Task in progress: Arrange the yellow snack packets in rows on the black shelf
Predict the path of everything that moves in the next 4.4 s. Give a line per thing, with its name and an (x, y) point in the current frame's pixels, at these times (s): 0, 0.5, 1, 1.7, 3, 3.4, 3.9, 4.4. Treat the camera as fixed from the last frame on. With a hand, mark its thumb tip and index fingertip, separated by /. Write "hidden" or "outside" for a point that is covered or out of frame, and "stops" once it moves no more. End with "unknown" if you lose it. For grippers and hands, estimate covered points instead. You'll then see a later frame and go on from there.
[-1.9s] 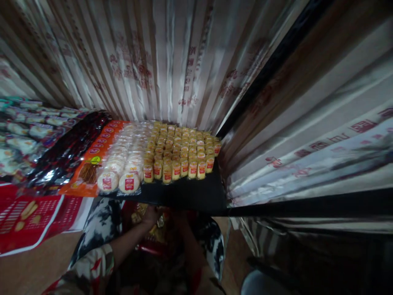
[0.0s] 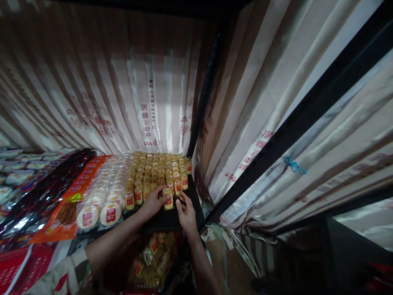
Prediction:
yellow snack packet with red label: (168, 198) (189, 165) (191, 165) (190, 164) hidden hidden hidden hidden
left hand: (169, 196)/(169, 188) (189, 166)/(189, 161) (192, 169)/(192, 166) (190, 166)/(191, 165) (151, 260)/(152, 261) (151, 256)/(152, 255) unknown
right hand: (178, 201)/(179, 191) (181, 185)/(187, 178) (181, 187)/(186, 181) (181, 188)/(186, 182) (159, 251)/(153, 246) (159, 252)/(152, 245) (154, 249)/(151, 242) (153, 245)/(157, 235)

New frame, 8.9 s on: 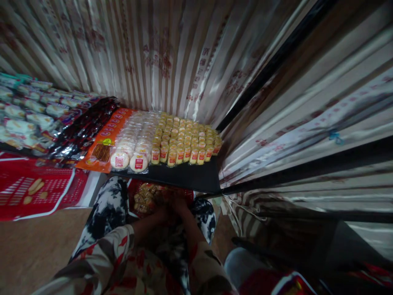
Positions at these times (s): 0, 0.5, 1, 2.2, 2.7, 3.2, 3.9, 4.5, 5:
yellow snack packet with red label: hidden hidden (164, 196) (209, 153) (224, 150) (224, 150) hidden hidden hidden

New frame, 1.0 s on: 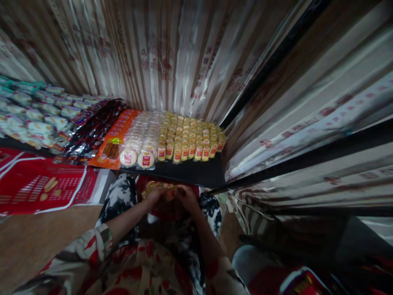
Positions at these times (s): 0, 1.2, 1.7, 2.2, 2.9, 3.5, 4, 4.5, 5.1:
yellow snack packet with red label: (171, 192) (214, 148) (229, 146) (228, 146) hidden hidden hidden hidden hidden
yellow snack packet with red label: hidden hidden hidden hidden hidden hidden hidden (167, 194) (181, 184)
left hand: (166, 193)/(170, 191) (209, 145)/(213, 137) (228, 145)/(233, 142) (226, 147)/(231, 144) (224, 153)/(230, 152) (184, 203)/(183, 203) (182, 203)/(181, 201) (165, 195)/(168, 193) (181, 185)/(179, 181)
right hand: (177, 193)/(176, 187) (210, 161)/(214, 152) (210, 159)/(211, 151) (219, 161)/(221, 152) (216, 158)/(219, 151) (178, 200)/(174, 197) unknown

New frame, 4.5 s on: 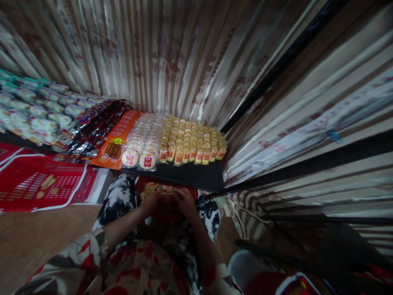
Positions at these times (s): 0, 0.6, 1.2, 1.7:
yellow snack packet with red label: (167, 196) (178, 185) (212, 156) (219, 158)
left hand: (165, 197)/(168, 195) (181, 187)/(180, 183) (217, 159)/(222, 150) (224, 158)/(227, 154)
right hand: (177, 195)/(173, 190) (189, 189)/(186, 187) (224, 172)/(226, 164) (221, 170)/(224, 160)

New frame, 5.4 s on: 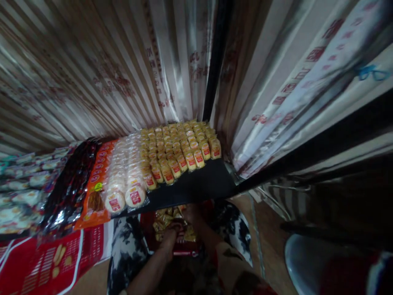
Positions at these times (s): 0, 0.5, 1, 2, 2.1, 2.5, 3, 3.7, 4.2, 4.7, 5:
yellow snack packet with red label: hidden (180, 218) (182, 201) (210, 156) (210, 154) (208, 153) (206, 152) (207, 156) stops
left hand: (180, 228)/(181, 225) (181, 227)/(182, 225) (183, 215)/(182, 204) (209, 159)/(210, 160) (209, 157)/(210, 157) (206, 160)/(206, 148) (208, 169)/(213, 159) (185, 236)/(187, 234) unknown

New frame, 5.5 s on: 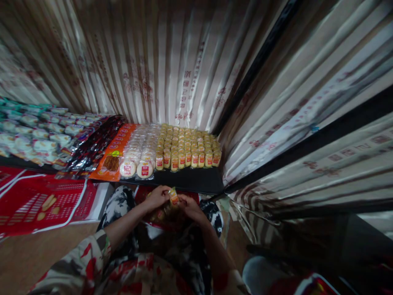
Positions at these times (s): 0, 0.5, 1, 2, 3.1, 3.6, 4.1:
yellow snack packet with red label: (174, 197) (190, 183) (190, 166) (189, 163) stops
left hand: (169, 196)/(173, 193) (188, 180)/(191, 173) (186, 178)/(190, 168) (187, 180)/(192, 170) (168, 207)/(171, 206) unknown
right hand: (177, 203)/(172, 198) (193, 187)/(191, 181) (194, 169)/(192, 165) (193, 169)/(189, 168) unknown

